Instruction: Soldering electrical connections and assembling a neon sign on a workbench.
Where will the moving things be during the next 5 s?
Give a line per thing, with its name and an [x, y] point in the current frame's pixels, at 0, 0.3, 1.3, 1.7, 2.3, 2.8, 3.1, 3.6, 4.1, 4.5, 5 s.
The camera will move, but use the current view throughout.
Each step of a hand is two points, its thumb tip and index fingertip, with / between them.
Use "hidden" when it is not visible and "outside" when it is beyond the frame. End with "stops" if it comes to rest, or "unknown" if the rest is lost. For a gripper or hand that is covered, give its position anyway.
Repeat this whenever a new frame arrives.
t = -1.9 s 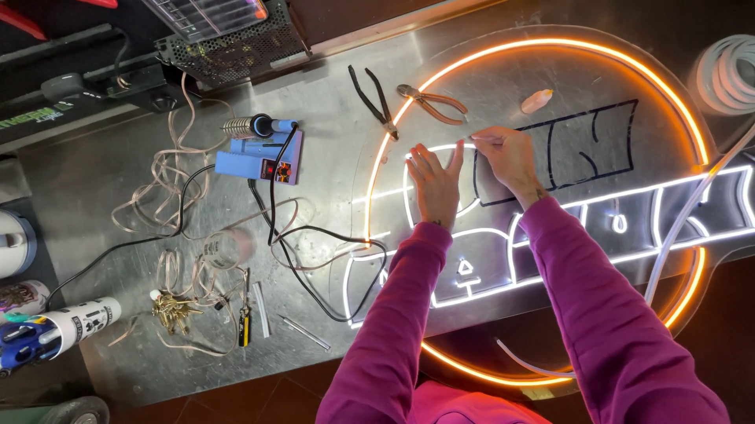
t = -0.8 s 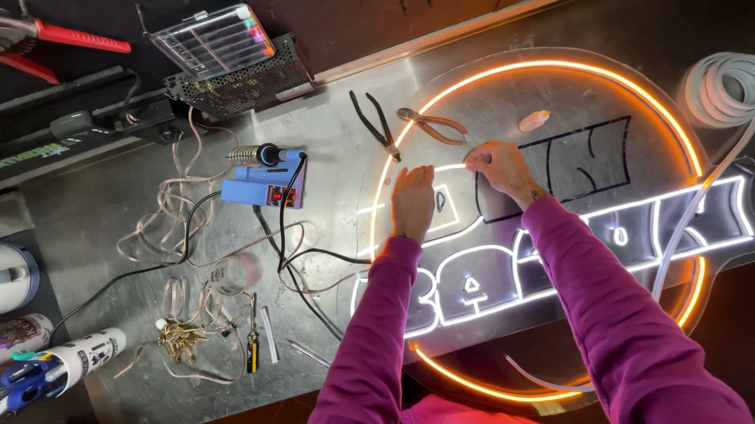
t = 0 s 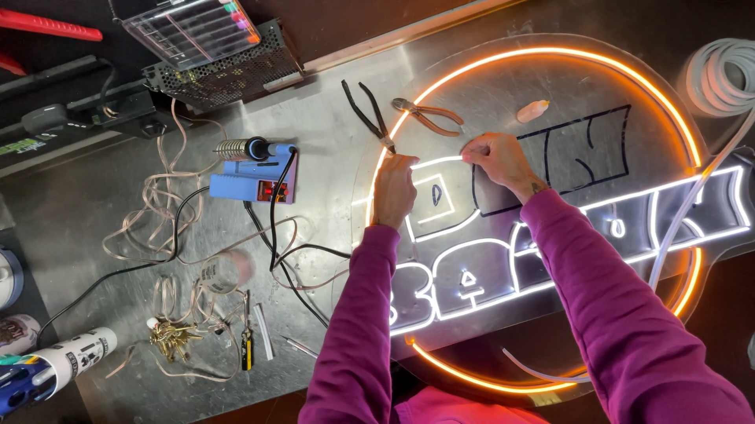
left hand: [412, 171]/[420, 160] [415, 177]/[417, 159] [416, 170]/[425, 162] [414, 168]/[424, 161] [407, 180]/[416, 154] [401, 180]/[420, 152] [412, 177]/[445, 154] [409, 170]/[426, 157] [410, 167]/[418, 159] [411, 170]/[433, 160] [408, 166]/[436, 158]

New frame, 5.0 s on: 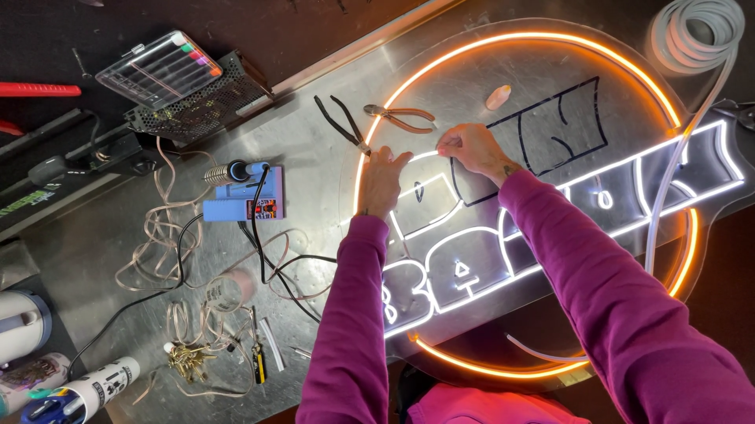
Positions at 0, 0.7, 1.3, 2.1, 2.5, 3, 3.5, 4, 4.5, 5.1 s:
left hand: [387, 171]/[413, 159] [385, 174]/[399, 145] [386, 176]/[402, 146] [408, 174]/[427, 147] [432, 183]/[430, 149] [444, 186]/[430, 152] [443, 186]/[428, 153] [452, 188]/[436, 150] [453, 187]/[438, 151] [451, 188]/[436, 163]
right hand: [440, 155]/[440, 151] [439, 154]/[438, 150] [439, 155]/[439, 151] [439, 155]/[438, 151] [440, 154]/[438, 151] [440, 154]/[438, 151] [445, 152]/[440, 148] [447, 155]/[441, 150] [447, 155]/[442, 148] [412, 157]/[413, 151]

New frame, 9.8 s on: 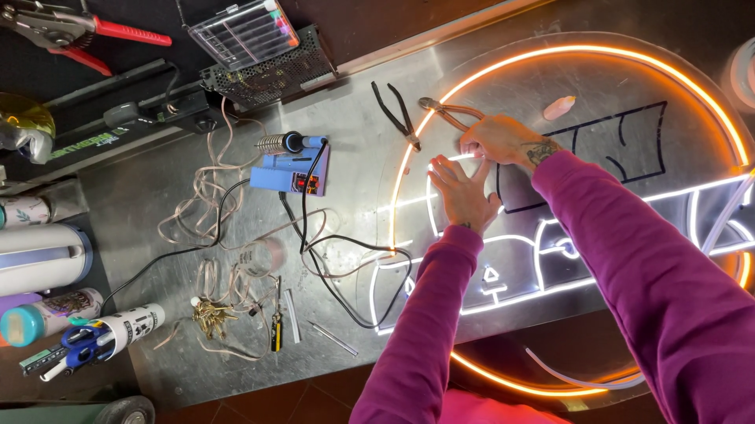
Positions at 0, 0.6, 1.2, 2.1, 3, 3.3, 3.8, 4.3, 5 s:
left hand: [491, 196]/[487, 158] [492, 196]/[482, 166] [490, 196]/[485, 159] [491, 197]/[489, 153] [493, 196]/[487, 155] [495, 196]/[483, 155] [485, 199]/[472, 155] [478, 198]/[452, 156] [498, 195]/[490, 153]
right hand: [477, 156]/[471, 159] [479, 157]/[468, 156] [479, 159]/[470, 154] [483, 153]/[479, 151] [497, 159]/[491, 154] [497, 161]/[494, 154] stops

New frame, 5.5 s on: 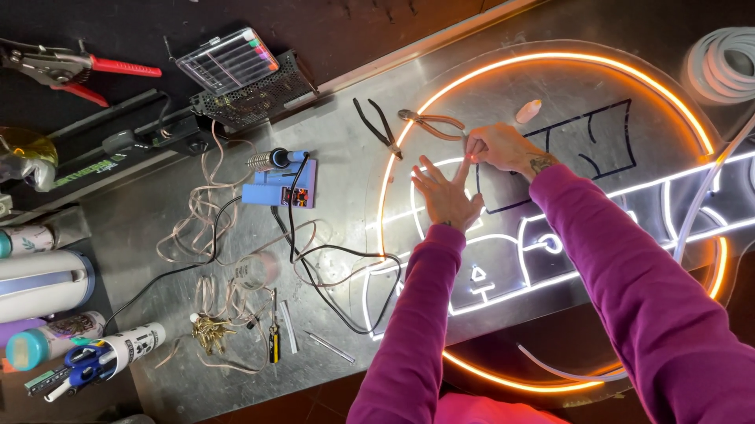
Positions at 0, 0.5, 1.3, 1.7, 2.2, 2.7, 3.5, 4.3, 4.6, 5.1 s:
right hand: [475, 163]/[472, 157] [495, 168]/[496, 161] [533, 284]/[536, 277] [490, 185]/[494, 163] [476, 182]/[491, 157] [470, 181]/[489, 159] [485, 166]/[479, 157] [480, 160]/[480, 157] stops

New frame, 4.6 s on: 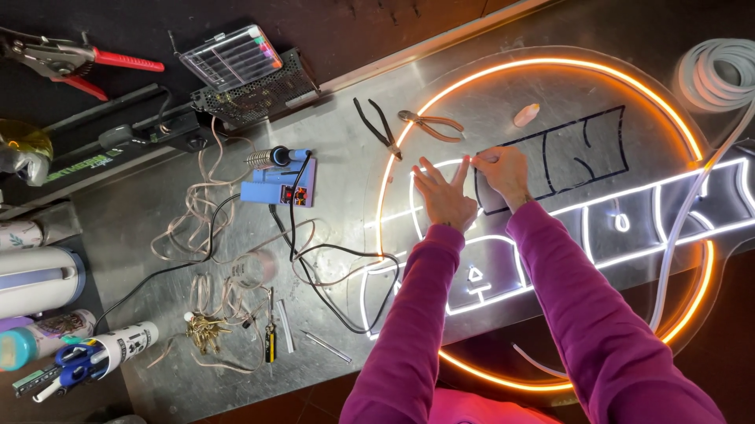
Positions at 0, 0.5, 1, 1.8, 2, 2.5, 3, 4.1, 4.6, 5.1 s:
left hand: [463, 197]/[464, 158] [461, 199]/[457, 161] [454, 202]/[437, 163] [425, 176]/[426, 168] [420, 170]/[424, 166] [420, 172]/[425, 169] [418, 176]/[431, 158] [420, 171]/[445, 163] stops
right hand: [477, 162]/[479, 159] [477, 164]/[479, 160] [477, 164]/[480, 161] [479, 166]/[481, 163] [480, 165]/[483, 161] [479, 165]/[481, 162] [478, 165]/[480, 162] [476, 163]/[479, 160] [473, 161]/[471, 155] [470, 163]/[454, 159]

